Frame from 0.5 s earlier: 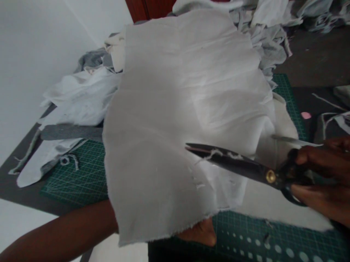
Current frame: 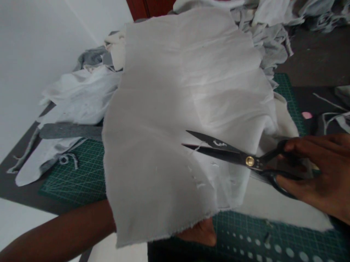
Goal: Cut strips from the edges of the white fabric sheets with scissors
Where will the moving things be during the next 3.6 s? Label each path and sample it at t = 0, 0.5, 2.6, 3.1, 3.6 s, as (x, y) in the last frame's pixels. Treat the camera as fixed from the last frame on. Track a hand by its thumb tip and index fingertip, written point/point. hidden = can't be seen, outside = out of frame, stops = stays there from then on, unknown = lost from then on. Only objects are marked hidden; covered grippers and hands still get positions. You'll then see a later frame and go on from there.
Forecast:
black tailor's scissors: (249, 161) (234, 159) (322, 104) outside outside
right hand: (274, 164)/(280, 157) (267, 166)/(275, 155) (301, 131)/(293, 145) outside outside/(336, 92)

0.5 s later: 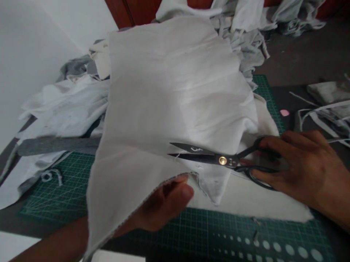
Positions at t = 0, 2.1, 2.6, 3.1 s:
black tailor's scissors: (223, 160) (292, 105) outside outside
right hand: (252, 165)/(259, 153) (277, 131)/(273, 143) outside/(321, 109) (328, 73)/(304, 93)

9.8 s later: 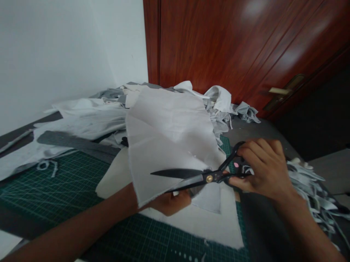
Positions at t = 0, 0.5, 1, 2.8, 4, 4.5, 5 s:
black tailor's scissors: (208, 178) (208, 174) (209, 164) (322, 154) (240, 214) (241, 224) (243, 227)
white fabric sheet: hidden hidden (173, 132) hidden (196, 125) (199, 130) (203, 135)
right hand: (223, 173)/(233, 159) (223, 167)/(233, 158) (226, 161)/(232, 154) (300, 160)/(282, 167) (246, 248)/outside outside outside

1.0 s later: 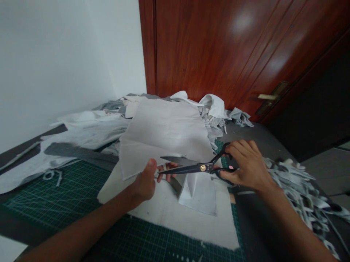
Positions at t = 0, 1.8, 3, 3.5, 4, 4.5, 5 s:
black tailor's scissors: (203, 167) (304, 154) (236, 216) (237, 225) (239, 229) (238, 225) (239, 225)
white fabric sheet: (168, 140) hidden (190, 132) (193, 137) (197, 141) stops
right hand: (218, 165)/(223, 157) (284, 161)/(272, 168) (242, 249)/outside outside outside (241, 261)/outside (242, 259)/outside

